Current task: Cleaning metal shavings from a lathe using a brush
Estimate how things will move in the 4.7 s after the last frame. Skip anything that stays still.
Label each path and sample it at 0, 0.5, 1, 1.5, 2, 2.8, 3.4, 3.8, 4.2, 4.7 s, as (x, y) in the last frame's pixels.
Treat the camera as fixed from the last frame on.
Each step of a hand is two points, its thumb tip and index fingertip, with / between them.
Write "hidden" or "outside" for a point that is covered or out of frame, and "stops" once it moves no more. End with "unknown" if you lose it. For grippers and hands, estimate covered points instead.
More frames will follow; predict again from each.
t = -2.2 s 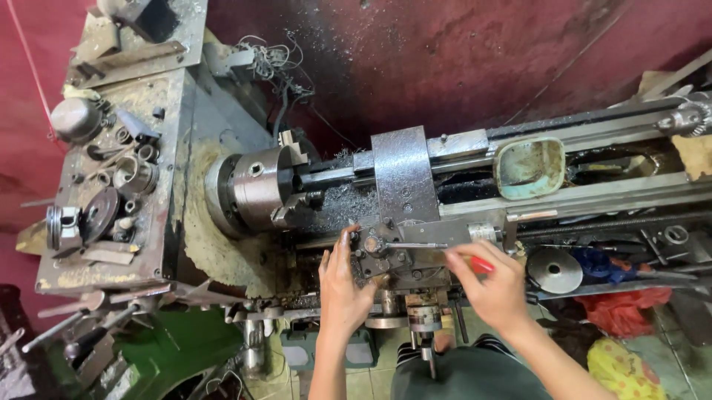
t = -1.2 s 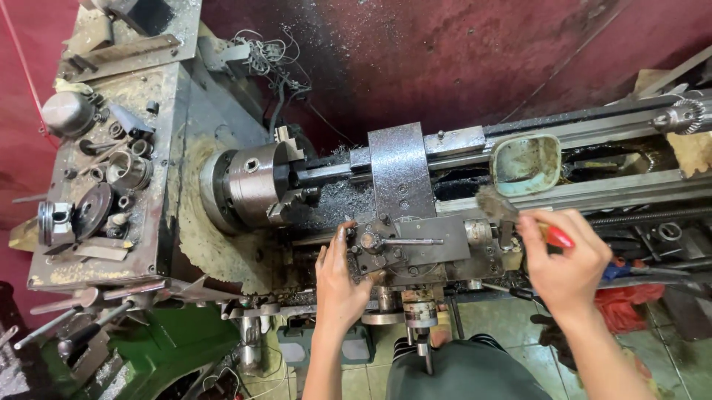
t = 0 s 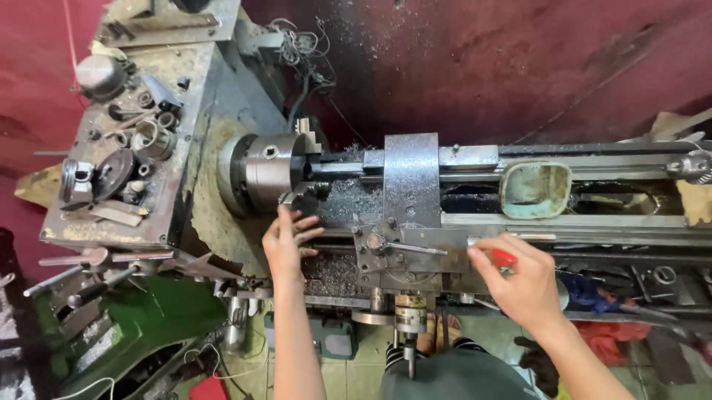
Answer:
red-handled brush: (489, 254) (459, 243) (457, 241) (458, 238) (453, 191) (318, 132) (321, 135) (311, 122) (314, 114) (321, 107)
left hand: (280, 205)/(300, 213) (287, 196)/(303, 206) (282, 196)/(293, 211) (303, 203)/(299, 191) (297, 178)/(290, 165) stops
right hand: (470, 250)/(471, 253) (458, 244)/(457, 245) (455, 241)/(453, 242) (457, 237)/(455, 237) (454, 186)/(452, 189) (315, 122)/(325, 131) (312, 119)/(329, 134) (307, 116)/(314, 127) (310, 104)/(317, 111) (316, 101)/(322, 107)

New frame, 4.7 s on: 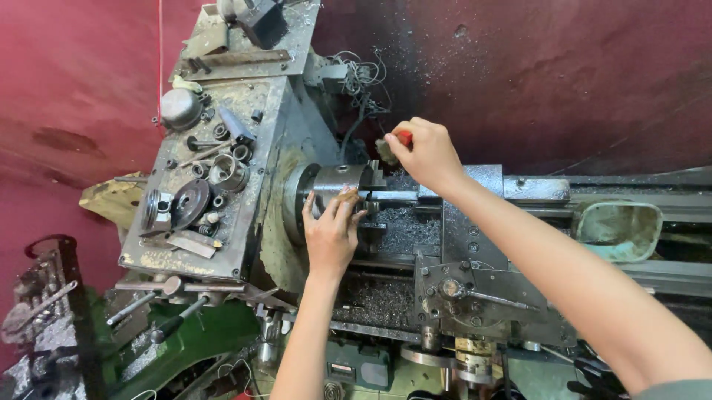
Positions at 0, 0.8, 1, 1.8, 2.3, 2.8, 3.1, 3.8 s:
red-handled brush: (394, 143) (385, 161) (392, 148) (382, 160) (390, 156) (391, 183) (397, 189) (387, 192)
right hand: (389, 137)/(394, 143) (383, 157)/(386, 160) (384, 139)/(390, 149) (379, 160)/(380, 161) (386, 150)/(389, 153) (387, 186)/(390, 185) (395, 196)/(397, 191) (389, 200)/(392, 195)

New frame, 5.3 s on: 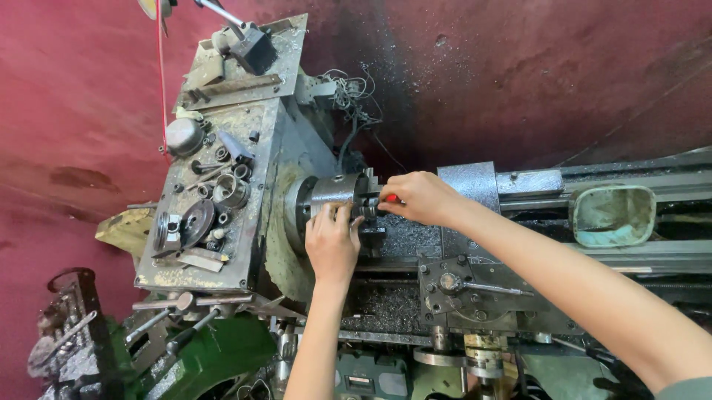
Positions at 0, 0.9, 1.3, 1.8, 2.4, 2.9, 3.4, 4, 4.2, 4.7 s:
red-handled brush: (383, 200) (388, 229) (388, 232) (401, 233) (390, 224) (384, 228) (383, 250) (387, 238) (388, 241) (389, 229)
right hand: (381, 207)/(386, 201) (399, 240)/(404, 235) (404, 241)/(409, 243) (417, 232)/(420, 242) (404, 233)/(407, 233) (398, 239)/(398, 241) (398, 256)/(396, 266) (406, 237)/(401, 244) (401, 241)/(403, 250) (407, 230)/(405, 236)

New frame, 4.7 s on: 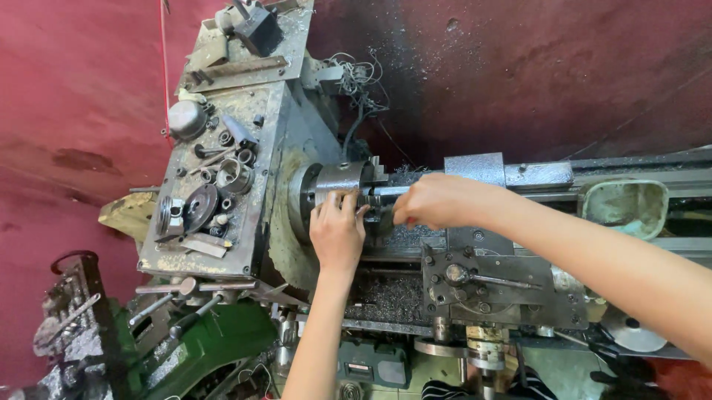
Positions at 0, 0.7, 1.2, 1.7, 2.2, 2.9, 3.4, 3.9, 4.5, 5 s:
red-handled brush: (395, 218) (391, 235) (381, 256) (389, 255) (391, 239) (396, 221) (395, 215) (401, 205) (403, 234) (401, 230)
right hand: (413, 220)/(411, 226) (401, 236)/(406, 242) (389, 266)/(392, 262) (400, 263)/(402, 258) (399, 241)/(403, 247) (408, 223)/(406, 222) (401, 219)/(400, 215) (404, 215)/(406, 209) (407, 246)/(411, 239) (407, 236)/(413, 234)

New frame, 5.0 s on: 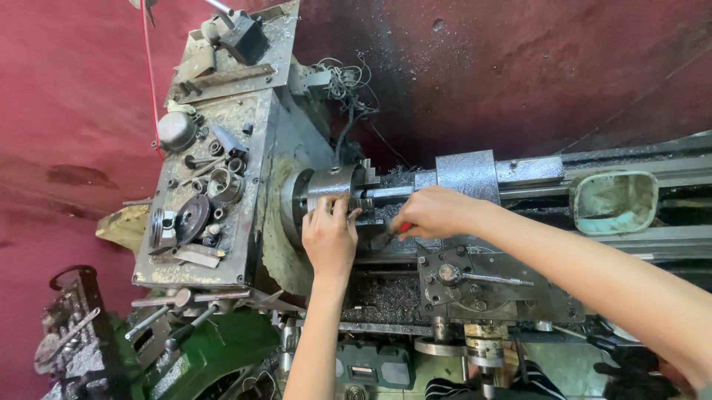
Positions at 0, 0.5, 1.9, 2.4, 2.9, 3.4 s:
red-handled brush: (393, 233) (385, 212) (388, 187) (392, 195) (386, 189) (388, 189)
left hand: (359, 210)/(346, 202) (358, 210)/(345, 201) (354, 217)/(348, 199) (351, 217)/(344, 198) (340, 218)/(334, 204) (341, 218)/(337, 202)
right hand: (399, 239)/(405, 237) (392, 219)/(407, 214) (386, 176)/(395, 190) (388, 178)/(403, 193) (386, 180)/(391, 191) (390, 178)/(389, 194)

